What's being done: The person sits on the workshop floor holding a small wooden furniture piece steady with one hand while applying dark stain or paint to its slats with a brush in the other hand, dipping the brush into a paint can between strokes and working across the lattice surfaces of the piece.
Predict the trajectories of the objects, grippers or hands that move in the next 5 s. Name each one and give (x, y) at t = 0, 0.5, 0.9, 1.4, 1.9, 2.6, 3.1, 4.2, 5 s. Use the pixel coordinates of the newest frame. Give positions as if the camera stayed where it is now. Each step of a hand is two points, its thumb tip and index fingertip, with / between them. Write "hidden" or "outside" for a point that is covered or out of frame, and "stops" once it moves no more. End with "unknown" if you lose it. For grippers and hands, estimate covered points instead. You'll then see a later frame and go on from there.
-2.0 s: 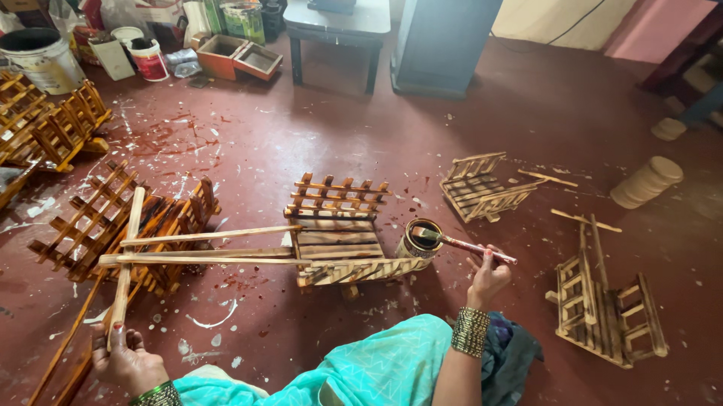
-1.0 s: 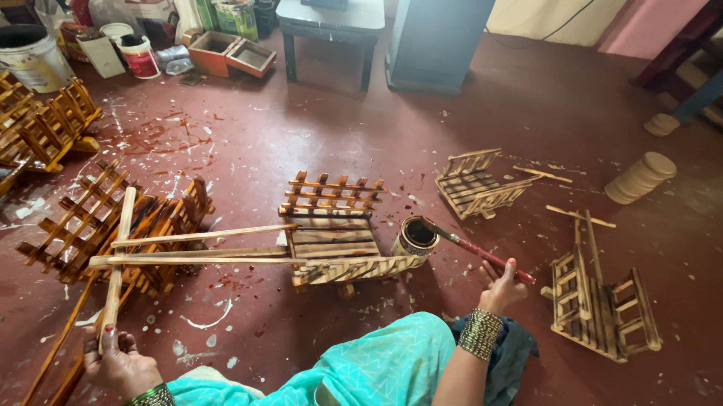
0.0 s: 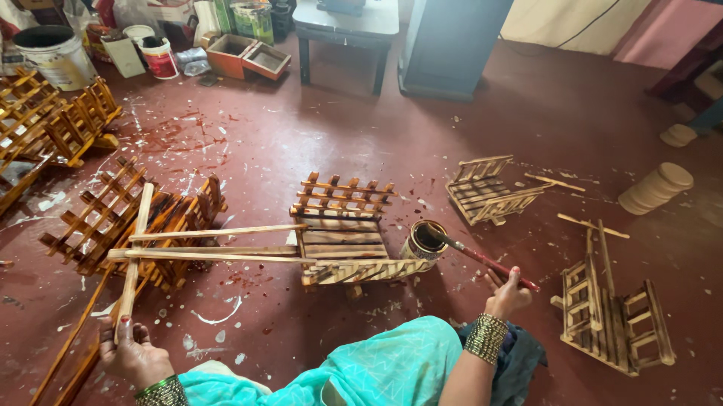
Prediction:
red-handled paintbrush: (479, 258) (452, 235) (376, 217) (375, 216) (382, 212) (391, 212) (393, 209) (365, 217) (362, 222)
left hand: (119, 318)/(109, 321) (125, 317)/(109, 319) (130, 318)/(115, 318) (139, 317)/(120, 317) (136, 316)/(120, 318) (132, 320)/(117, 320) stops
right hand: (517, 265)/(511, 272) (482, 245)/(483, 241) (395, 218)/(395, 213) (396, 212)/(395, 211) (395, 210)/(396, 208) (402, 211)/(402, 209) (406, 207)/(406, 206) (376, 236)/(373, 229) (368, 250)/(363, 241)

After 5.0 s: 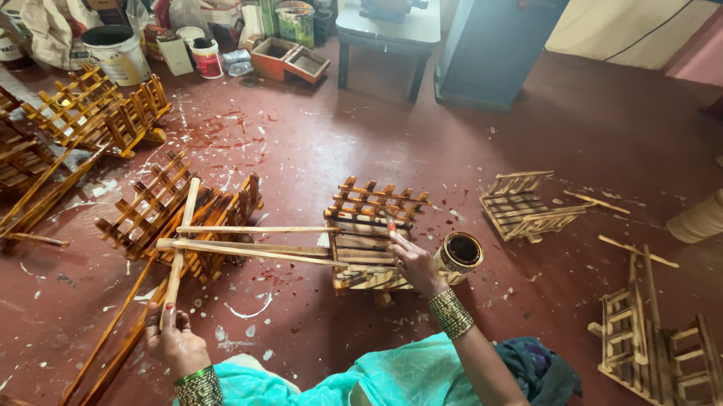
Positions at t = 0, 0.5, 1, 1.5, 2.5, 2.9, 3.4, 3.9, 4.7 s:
red-handled paintbrush: (392, 229) (399, 226) (404, 227) (391, 230) (430, 232) (431, 232) (402, 227) (437, 229) (437, 229)
right hand: (396, 257)/(392, 248) (401, 250)/(397, 242) (407, 249)/(403, 242) (406, 259)/(398, 250) (444, 227)/(444, 228) (448, 231)/(448, 233) (422, 231)/(423, 230) (447, 226)/(451, 226) (447, 223)/(450, 223)

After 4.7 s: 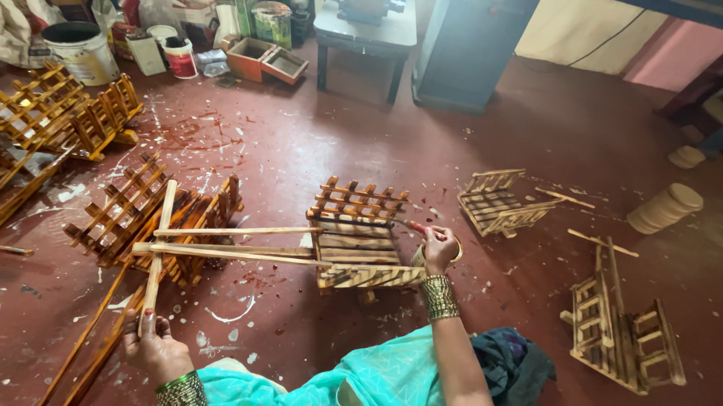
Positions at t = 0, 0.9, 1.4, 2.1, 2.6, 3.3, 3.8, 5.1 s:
red-handled paintbrush: (418, 227) (379, 220) (388, 221) (385, 237) (390, 247) (372, 229) (377, 231) (371, 234)
right hand: (427, 221)/(430, 221) (383, 219)/(388, 218) (398, 221)/(399, 220) (395, 232)/(397, 230) (409, 253)/(411, 244) (384, 237)/(381, 230) (387, 235)/(381, 231) (381, 238)/(376, 237)

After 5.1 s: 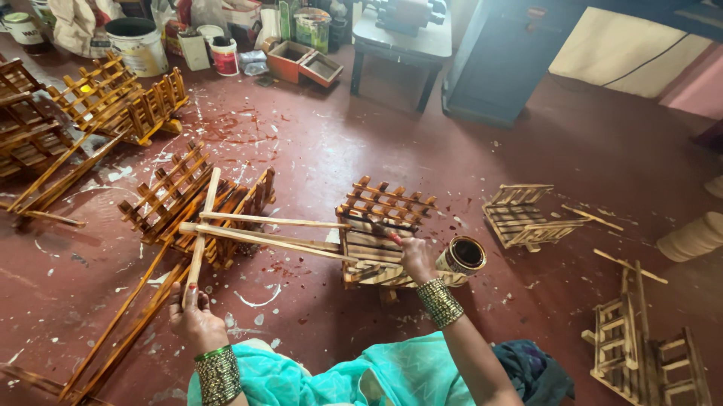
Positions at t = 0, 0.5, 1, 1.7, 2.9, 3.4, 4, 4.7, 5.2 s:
red-handled paintbrush: (393, 237) (379, 228) (379, 228) (376, 227) (383, 232) (394, 230) (368, 219) (409, 230) (417, 240)
right hand: (403, 242)/(398, 241) (393, 236)/(383, 227) (394, 237)/(389, 235) (386, 235)/(384, 233) (397, 239)/(390, 233) (405, 233)/(408, 236) (370, 223)/(378, 220) (419, 233)/(417, 230) (418, 246)/(422, 246)

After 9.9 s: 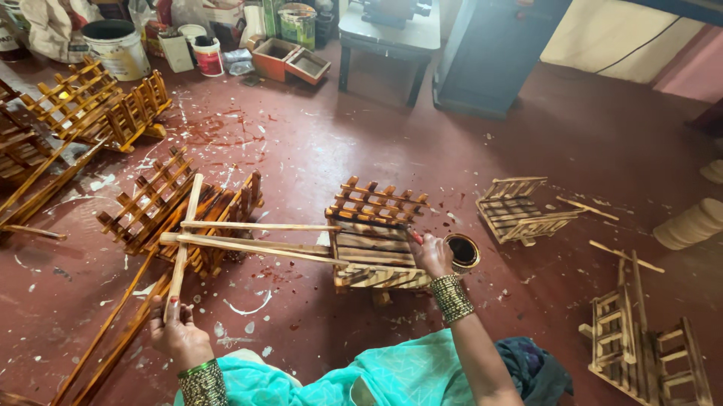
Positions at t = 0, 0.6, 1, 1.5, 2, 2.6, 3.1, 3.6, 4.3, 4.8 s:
red-handled paintbrush: (416, 237) (422, 240) (419, 219) (426, 232) (420, 234) (426, 240) (375, 235) (394, 234) stops
right hand: (408, 239)/(423, 244) (423, 236)/(427, 241) (416, 224)/(427, 224) (424, 228)/(435, 234) (425, 236)/(416, 226) (435, 248)/(428, 241) (390, 240)/(382, 234) (412, 238)/(402, 236) (404, 231)/(400, 229) (407, 227)/(406, 229)

